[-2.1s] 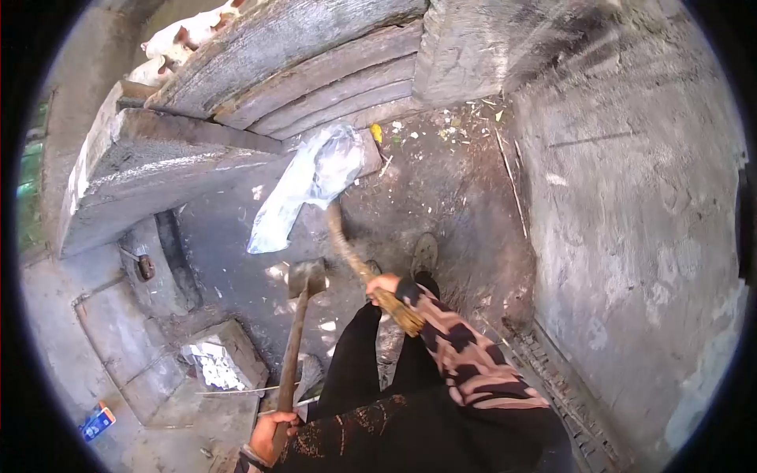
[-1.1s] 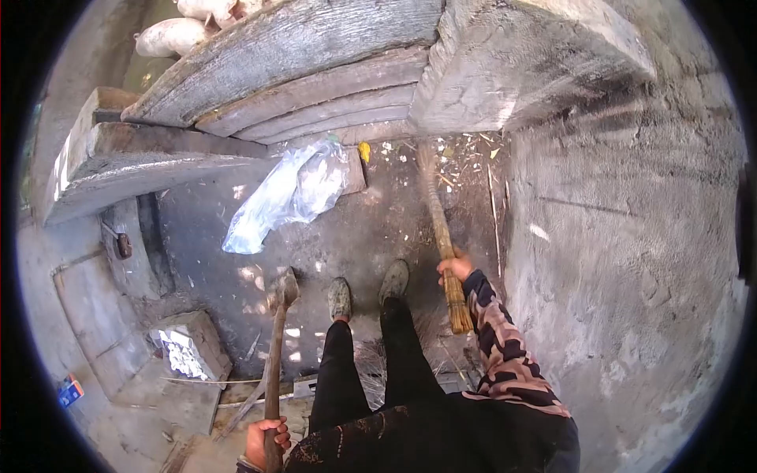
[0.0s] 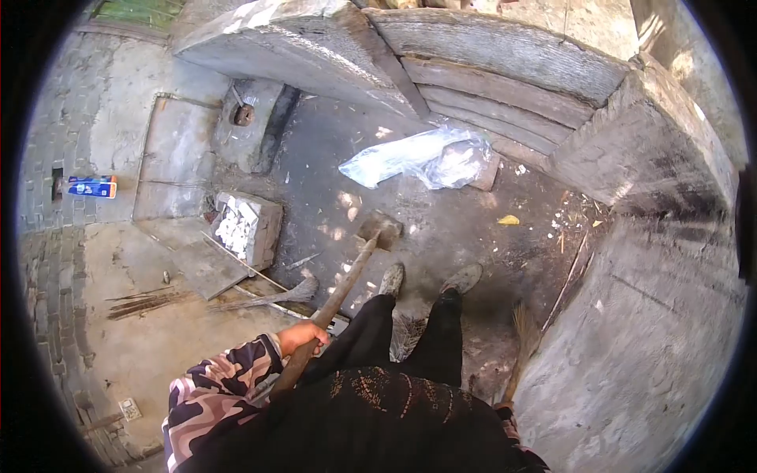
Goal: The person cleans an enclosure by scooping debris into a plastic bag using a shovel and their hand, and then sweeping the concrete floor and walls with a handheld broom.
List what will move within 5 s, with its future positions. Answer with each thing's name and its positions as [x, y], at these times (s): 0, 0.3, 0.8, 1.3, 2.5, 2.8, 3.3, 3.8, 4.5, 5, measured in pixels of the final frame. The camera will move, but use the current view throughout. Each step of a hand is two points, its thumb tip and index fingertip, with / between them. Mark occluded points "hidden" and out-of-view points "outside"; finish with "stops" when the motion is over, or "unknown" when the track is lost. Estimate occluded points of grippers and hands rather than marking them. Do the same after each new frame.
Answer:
wooden-handled shovel: [336, 296] [341, 297] [338, 279] hidden [289, 292] [295, 297] [269, 250] [270, 247] [204, 209] [272, 228]
short straw hand broom: [520, 361] [503, 373] stops
left hand: [328, 340]/[325, 340] [319, 341]/[317, 336] [212, 333]/[214, 325] unknown
right hand: [502, 392]/[511, 385] [482, 332]/[477, 328] [323, 271]/[322, 272] unknown

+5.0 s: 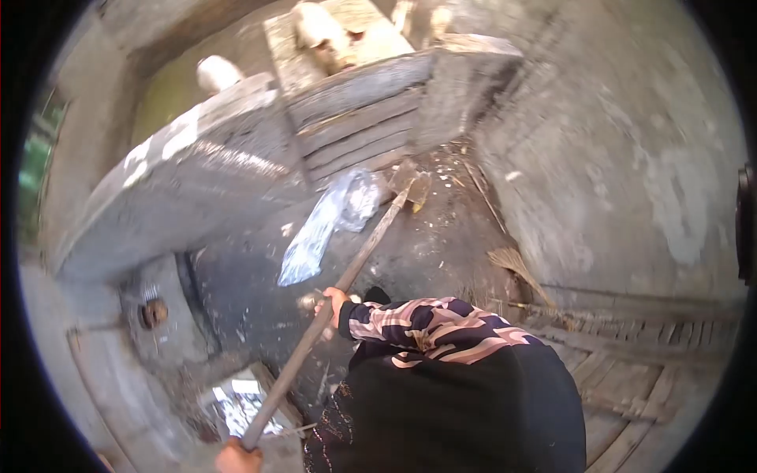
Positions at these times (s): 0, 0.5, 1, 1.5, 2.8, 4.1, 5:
wooden-handled shovel: [345, 281] [399, 272] [416, 227] [364, 259] [462, 237] [450, 208] [460, 217]
clear plastic bag: [331, 218] [331, 218] [331, 218] [331, 218] [331, 218] [344, 206] [403, 175]
left hand: [244, 454]/[232, 453] [309, 409]/[295, 400] [355, 345]/[343, 340] [324, 329]/[321, 313] [318, 211]/[319, 213] [344, 188]/[343, 190] [420, 149]/[414, 149]
right hand: [320, 296]/[320, 300] [359, 310]/[359, 313] [398, 240]/[396, 244] [325, 300]/[324, 301] [456, 281]/[454, 287] [439, 225]/[439, 227] [451, 243]/[451, 243]

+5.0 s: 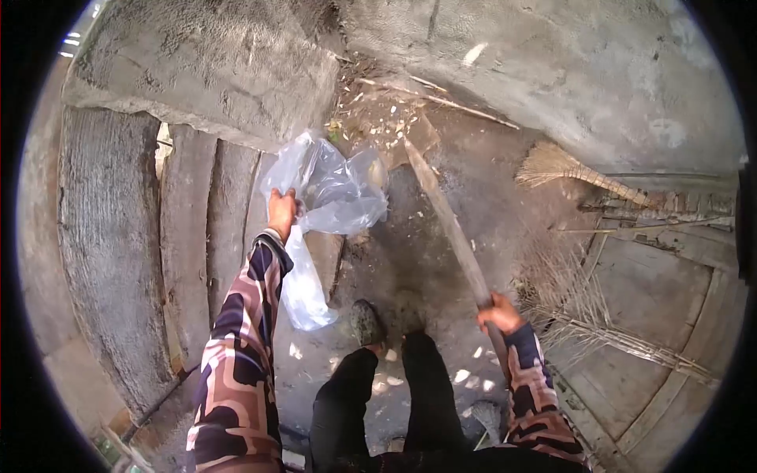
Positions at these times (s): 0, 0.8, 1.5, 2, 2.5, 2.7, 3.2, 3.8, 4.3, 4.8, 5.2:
wooden-handled shovel: [457, 236] [421, 347] [441, 385] [638, 423] [651, 375] [652, 390] [595, 359] [570, 175] [571, 177] [566, 169] [512, 164]
clear plastic bag: [322, 210] [278, 244] [278, 197] [425, 177] [450, 201] [416, 216] [334, 222] [354, 214] [377, 206] [375, 207] [360, 211]
left hand: [292, 188]/[287, 192] [190, 161]/[215, 166] [352, 169]/[352, 177] [490, 265]/[494, 237] [400, 269]/[383, 209] [348, 319]/[329, 267] [280, 257]/[284, 249] [335, 258]/[332, 256] [372, 245]/[371, 246] [381, 247]/[380, 247] [345, 253]/[345, 254]
right hand: [478, 317]/[478, 304] [498, 470]/[496, 449] outside unknown

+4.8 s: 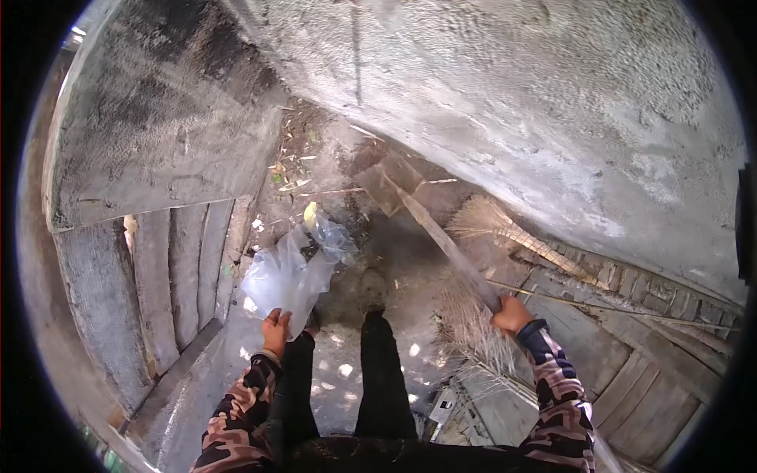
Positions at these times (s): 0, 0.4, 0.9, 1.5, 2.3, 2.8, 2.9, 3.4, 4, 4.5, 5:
wooden-handled shovel: [461, 263] [410, 251] [374, 244] [345, 262] [350, 299] [334, 360] [326, 366] [311, 364] [305, 396] [342, 312] [324, 297]
clear plastic bag: [293, 270] [280, 269] [280, 266] [275, 269] [271, 263] [244, 260] [244, 258] [232, 282] [248, 262] [262, 294] [269, 293]
left hand: [288, 314]/[289, 312] [265, 314]/[266, 313] [256, 310]/[257, 307] [231, 298]/[234, 300] [228, 251]/[232, 249] [230, 243]/[237, 243] [243, 257]/[251, 254] [234, 299]/[237, 292] [214, 272]/[218, 273] [252, 339]/[257, 338] [255, 347]/[256, 341]
right hand: [495, 319]/[498, 309] [445, 321]/[454, 310] [399, 302]/[403, 293] [356, 326]/[360, 315] [395, 405]/[394, 384] [390, 469]/[399, 450] [389, 468]/[397, 450] [386, 472]/[394, 448] outside [359, 388]/[364, 375] [331, 365]/[338, 355]

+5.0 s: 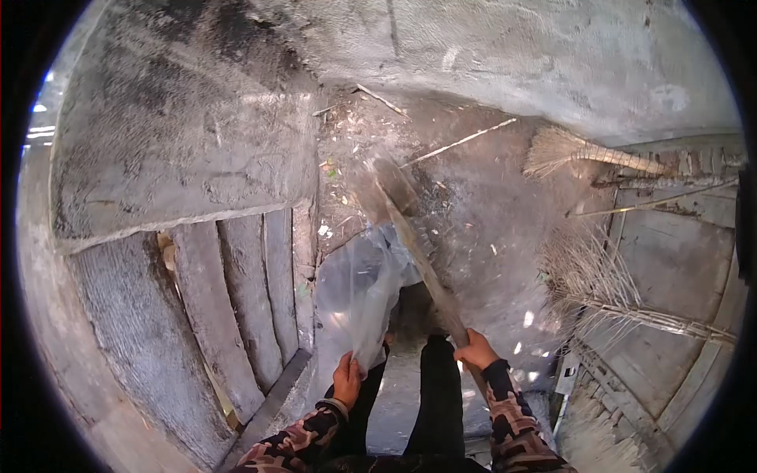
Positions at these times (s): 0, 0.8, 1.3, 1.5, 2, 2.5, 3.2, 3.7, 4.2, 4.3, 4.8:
wooden-handled shovel: [428, 274] [408, 261] [411, 241] [412, 242] [410, 238] [433, 255] [474, 385] [449, 409] [443, 391] [441, 392] [415, 388]
clear plastic bag: [360, 290] [371, 275] [376, 268] [376, 272] [381, 271] [379, 275] [357, 294] [357, 282] [347, 304] [343, 302] [365, 271]
left hand: [356, 361]/[355, 354] [349, 344]/[351, 339] [349, 335]/[350, 331] [347, 337]/[348, 332] [351, 333]/[352, 329] [324, 308]/[332, 317] [304, 283]/[316, 285] [342, 314]/[348, 314] [357, 356]/[363, 350] [347, 345]/[355, 340] [355, 285]/[352, 281]
right hand: [456, 354]/[461, 341] [425, 342]/[427, 326] [429, 313]/[428, 296] [431, 313]/[432, 297] [422, 299]/[428, 289] [456, 336]/[458, 322] outside outside [500, 469]/[510, 452] [501, 472]/[510, 457] outside/[478, 465]

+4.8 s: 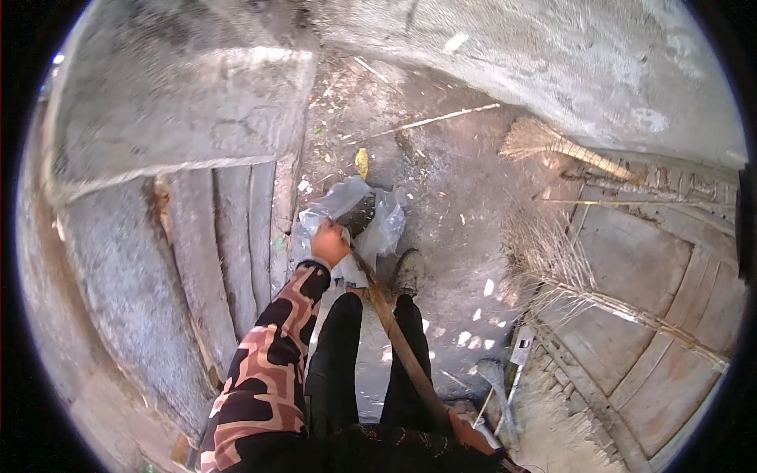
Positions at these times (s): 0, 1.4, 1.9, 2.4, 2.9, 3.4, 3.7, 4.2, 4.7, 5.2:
wooden-handled shovel: [396, 337] [460, 439] [491, 470] outside outside outside outside outside outside outside
clear plastic bag: [352, 225] [432, 379] [501, 386] outside hidden hidden outside [275, 421] [295, 395] [318, 393]
left hand: [343, 238]/[339, 233] [435, 409]/[443, 408] [495, 389]/[499, 389] outside unknown
right hand: [450, 432]/[455, 411] outside/[472, 462] outside outside unknown

